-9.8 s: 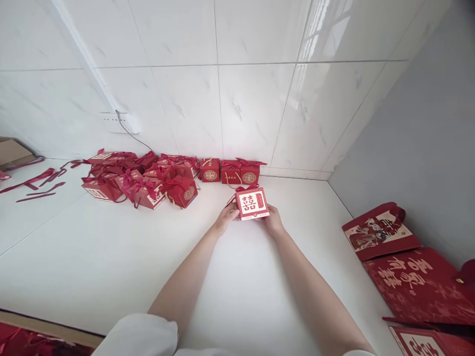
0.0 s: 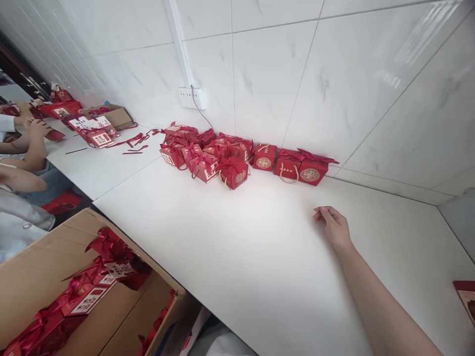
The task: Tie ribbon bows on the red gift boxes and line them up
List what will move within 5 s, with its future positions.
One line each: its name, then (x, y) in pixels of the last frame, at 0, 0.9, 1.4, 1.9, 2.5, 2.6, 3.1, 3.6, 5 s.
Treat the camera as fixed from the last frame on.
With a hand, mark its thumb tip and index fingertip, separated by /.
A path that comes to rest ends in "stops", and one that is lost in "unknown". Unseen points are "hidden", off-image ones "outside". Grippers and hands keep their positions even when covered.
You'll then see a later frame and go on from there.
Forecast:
red gift box with round gold emblem and gold cord handles: (235, 172) (235, 172) (236, 170) (250, 173) (283, 184) (285, 191) (284, 193) (285, 194) (283, 201)
right hand: (323, 207)/(317, 212) (311, 155)/(314, 154) (306, 174)/(316, 160) (314, 165)/(321, 158) (312, 164)/(302, 165) (314, 164)/(300, 169) (307, 182)/(305, 188) (307, 187)/(306, 191) (303, 191)/(304, 200)

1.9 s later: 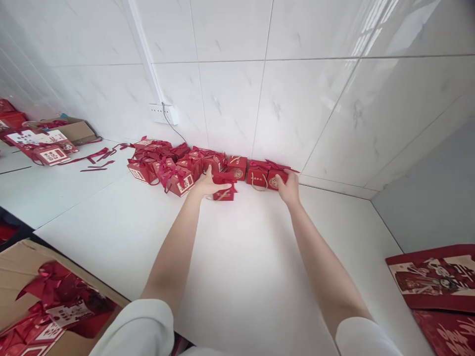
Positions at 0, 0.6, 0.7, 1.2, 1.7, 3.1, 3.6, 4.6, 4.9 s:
red gift box with round gold emblem and gold cord handles: (223, 187) (254, 195) (256, 202) (255, 204) (255, 204) (254, 211) (254, 212) (257, 210) (257, 210)
left hand: (227, 185)/(209, 168) (246, 184)/(248, 180) (244, 183)/(247, 178) (250, 201)/(247, 199) (252, 188)/(249, 194) (251, 196)/(246, 203) (257, 204)/(246, 204) (257, 190)/(259, 196) (258, 200)/(249, 201)
right hand: (277, 176)/(283, 170) (275, 176)/(269, 177) (277, 176)/(267, 180) (271, 192)/(271, 198) (270, 197)/(271, 200) (268, 200)/(271, 208) (266, 198)/(270, 207) (268, 182)/(270, 200) (267, 181)/(266, 186)

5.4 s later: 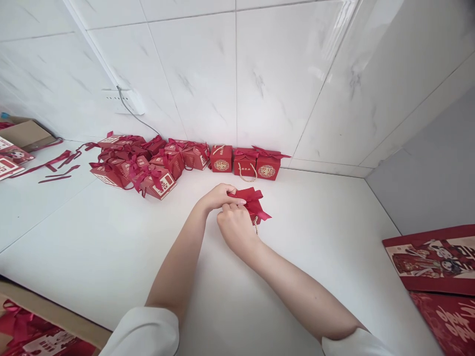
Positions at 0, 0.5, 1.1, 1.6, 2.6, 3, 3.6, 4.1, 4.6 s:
red gift box with round gold emblem and gold cord handles: (249, 206) (248, 205) (250, 204) (245, 209) (246, 210) (247, 211) (250, 209) (248, 189) (250, 189)
left hand: (244, 203)/(227, 196) (246, 204)/(227, 196) (245, 203)/(227, 196) (236, 180)/(235, 186) (250, 205)/(245, 204) (242, 200)/(245, 198) (235, 208)/(238, 210) (237, 188)/(242, 187) (246, 193)/(244, 191)
right hand: (230, 217)/(225, 221) (223, 220)/(224, 223) (219, 225)/(225, 231) (262, 177)/(257, 183) (253, 190)/(251, 196) (258, 184)/(254, 189) (268, 205)/(257, 197) (262, 178)/(257, 172) (250, 186)/(257, 175)

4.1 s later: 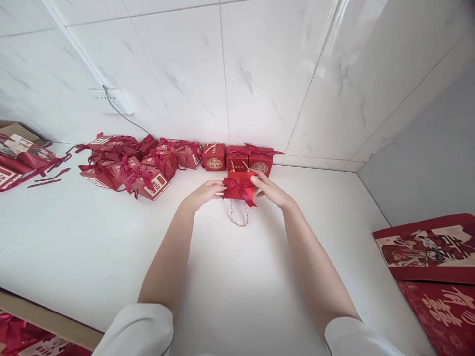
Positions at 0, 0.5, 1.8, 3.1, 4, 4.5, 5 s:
red gift box with round gold emblem and gold cord handles: (240, 188) (241, 187) (237, 188) (238, 199) (242, 194) (244, 191) (243, 189)
left hand: (228, 188)/(234, 186) (237, 192)/(235, 190) (231, 202)/(228, 177) (203, 176)/(199, 184) (206, 203)/(208, 182) (237, 209)/(236, 186) (237, 198)/(237, 189)
right hand: (252, 177)/(249, 170) (242, 185)/(249, 173) (248, 198)/(249, 172) (278, 175)/(279, 172) (285, 196)/(281, 180) (253, 205)/(248, 181) (256, 189)/(250, 181)

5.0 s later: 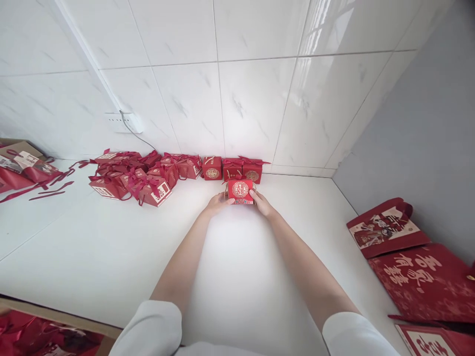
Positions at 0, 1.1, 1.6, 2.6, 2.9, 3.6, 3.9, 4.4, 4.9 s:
red gift box with round gold emblem and gold cord handles: (240, 192) (245, 196) (245, 195) (244, 197) (248, 199) (250, 198) (249, 192) (251, 200) (247, 198)
left hand: (235, 199)/(234, 193) (236, 205)/(239, 200) (235, 204)/(238, 198) (245, 214)/(232, 191) (242, 211)/(236, 191) (238, 204)/(237, 193) (238, 203)/(232, 186) (237, 204)/(240, 191) (235, 199)/(237, 196)

